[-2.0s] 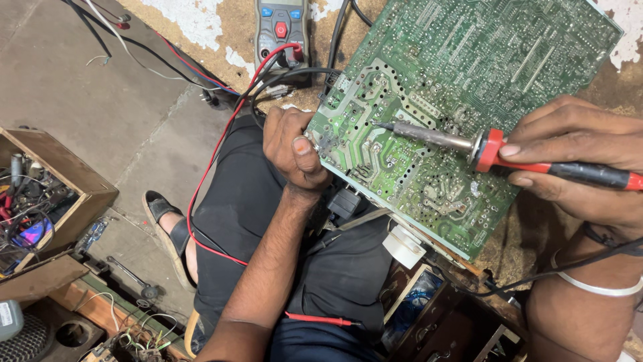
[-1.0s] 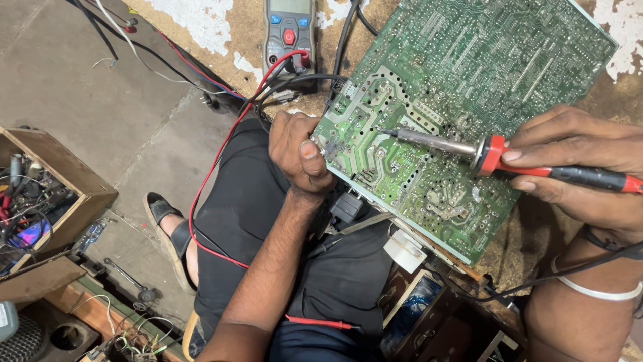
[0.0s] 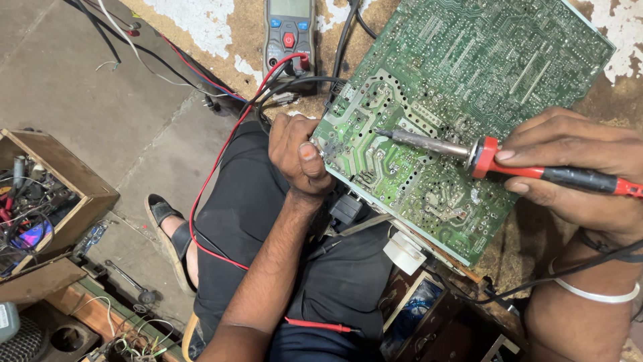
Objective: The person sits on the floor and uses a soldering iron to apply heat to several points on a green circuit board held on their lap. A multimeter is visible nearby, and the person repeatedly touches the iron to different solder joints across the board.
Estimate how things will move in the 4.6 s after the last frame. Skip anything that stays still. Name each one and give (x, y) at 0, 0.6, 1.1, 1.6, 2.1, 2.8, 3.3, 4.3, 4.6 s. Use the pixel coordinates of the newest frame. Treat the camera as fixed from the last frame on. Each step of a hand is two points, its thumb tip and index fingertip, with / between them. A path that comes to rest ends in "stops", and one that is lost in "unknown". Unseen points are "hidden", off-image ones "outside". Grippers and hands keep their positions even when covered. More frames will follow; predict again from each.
red and black soldering iron: (485, 158) (444, 175) (372, 202) (407, 201) (407, 197) (396, 204) (385, 195) (392, 186) (399, 194)
left hand: (309, 142)/(323, 129) (265, 157)/(287, 141) (168, 191)/(217, 164) (235, 188)/(263, 165) (238, 188)/(266, 165) (241, 193)/(267, 170) (227, 187)/(255, 164) (241, 172)/(267, 154) (249, 178)/(273, 158)
right hand: (508, 187)/(504, 153) (468, 206)/(468, 165) (398, 238)/(392, 198) (428, 232)/(424, 197) (435, 232)/(431, 197) (417, 236)/(414, 203) (407, 227)/(402, 193) (411, 216)/(408, 183) (421, 222)/(418, 188)

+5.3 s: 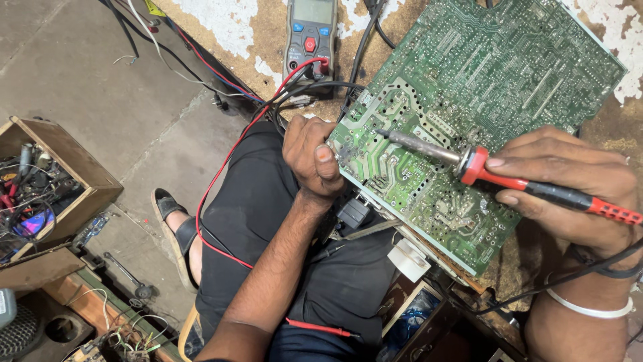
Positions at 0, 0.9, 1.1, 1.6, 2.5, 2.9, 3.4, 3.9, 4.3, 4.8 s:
red and black soldering iron: (474, 166) (512, 172) (506, 168) (508, 169) (490, 168) (481, 167) (459, 177) (454, 176) (460, 162) (482, 171)
left hand: (325, 145)/(337, 133) (337, 143)/(347, 132) (336, 142)/(347, 131) (341, 144)/(351, 131) (334, 142)/(345, 132) (320, 141)/(333, 131) (297, 154)/(315, 139) (300, 155)/(318, 140) (308, 143)/(324, 130) (336, 148)/(347, 134)
right hand: (496, 197)/(497, 161) (539, 211)/(539, 166) (534, 207)/(536, 164) (537, 209)/(537, 165) (517, 205)/(517, 164) (505, 203)/(507, 162) (481, 214)/(482, 175) (475, 215)/(477, 174) (481, 197)/(483, 159) (502, 205)/(504, 167)

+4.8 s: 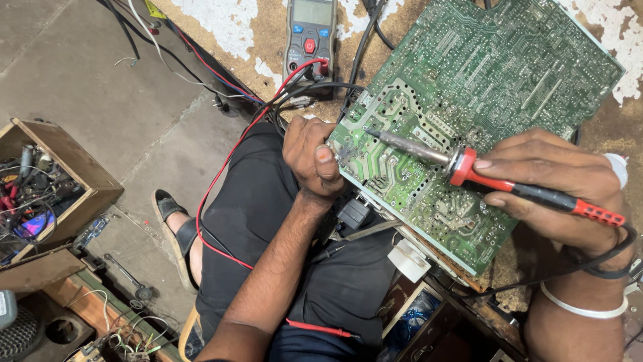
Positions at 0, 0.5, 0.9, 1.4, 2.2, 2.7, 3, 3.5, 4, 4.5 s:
red and black soldering iron: (463, 167) (454, 167) (455, 160) (452, 163) (450, 158) (450, 157) (448, 157) (446, 164) (432, 163) (413, 161)
left hand: (324, 145)/(336, 133) (319, 146)/(331, 134) (321, 143)/(334, 131) (320, 145)/(332, 135) (310, 137)/(325, 126) (316, 138)/(329, 129) (317, 139)/(330, 128) (321, 144)/(333, 133) (309, 143)/(322, 133) (285, 142)/(302, 132)
right hand: (481, 199)/(483, 163) (474, 201)/(475, 165) (473, 194)/(475, 160) (470, 197)/(472, 162) (467, 187)/(471, 153) (468, 191)/(471, 157) (466, 189)/(468, 156) (462, 195)/(463, 163) (450, 193)/(452, 161) (430, 189)/(432, 158)

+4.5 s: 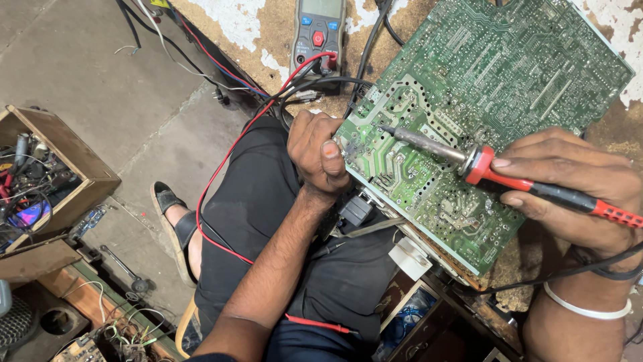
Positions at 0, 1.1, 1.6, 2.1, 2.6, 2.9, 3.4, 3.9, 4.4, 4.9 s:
red and black soldering iron: (480, 165) (484, 163) (511, 158) (523, 148) (513, 140) (503, 141) (418, 146) (521, 144) (531, 142) (543, 142)
left hand: (333, 140)/(344, 128) (335, 137)/(346, 124) (368, 133)/(373, 123) (377, 126)/(380, 117) (388, 115)/(389, 109) (375, 118)/(377, 109) (275, 123)/(293, 113) (393, 120)/(395, 111) (406, 117)/(407, 110) (411, 119)/(409, 112)
right hand: (501, 198)/(505, 161) (506, 193)/(503, 160) (533, 187)/(532, 156) (545, 176)/(546, 143) (532, 164)/(534, 135) (522, 166)/(521, 137) (436, 170)/(435, 139) (544, 168)/(542, 137) (555, 166)/(554, 137) (564, 164)/(563, 136)

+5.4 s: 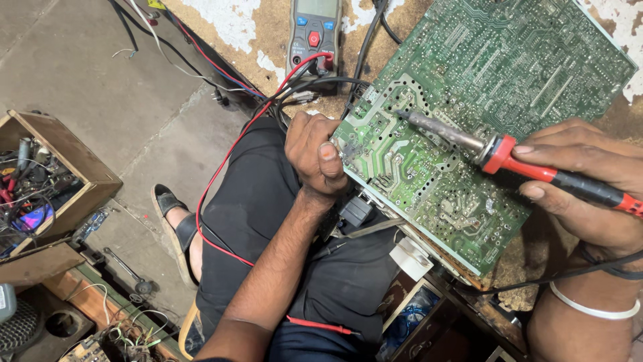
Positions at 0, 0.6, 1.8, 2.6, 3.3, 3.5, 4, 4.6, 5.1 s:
red and black soldering iron: (499, 154) (477, 193) (589, 172) (466, 211) (464, 199) (469, 199) (470, 197) (460, 192) (457, 200)
left hand: (328, 143)/(339, 131) (314, 172)/(327, 152) (349, 196)/(358, 172) (319, 187)/(332, 166) (324, 178)/(336, 159) (324, 179)/(335, 160) (329, 173)/(340, 155) (318, 173)/(331, 155) (319, 178)/(331, 160)
right hand: (518, 186)/(522, 150) (500, 226)/(502, 188) (636, 202)/(620, 176) (488, 240)/(486, 207) (487, 229)/(487, 199) (488, 228)/(486, 200) (490, 224)/(489, 195) (479, 218)/(477, 189) (478, 228)/(476, 200)

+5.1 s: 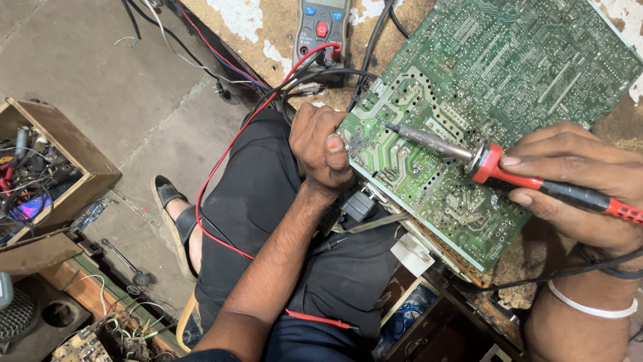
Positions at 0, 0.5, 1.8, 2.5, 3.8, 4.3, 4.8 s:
red and black soldering iron: (488, 164) (498, 154) (534, 154) (542, 121) (526, 132) (534, 125) (534, 128)
left hand: (334, 135)/(346, 122) (339, 125)/(350, 115) (350, 128)/(358, 115) (360, 127)/(366, 114) (351, 132)/(360, 119) (357, 125)/(363, 112) (359, 124)/(366, 112)
right hand: (512, 196)/(512, 162) (522, 185)/(523, 149) (573, 181)/(566, 144) (553, 155)/(572, 125) (538, 162)/(549, 137) (549, 154)/(562, 130) (548, 154)/(561, 131)

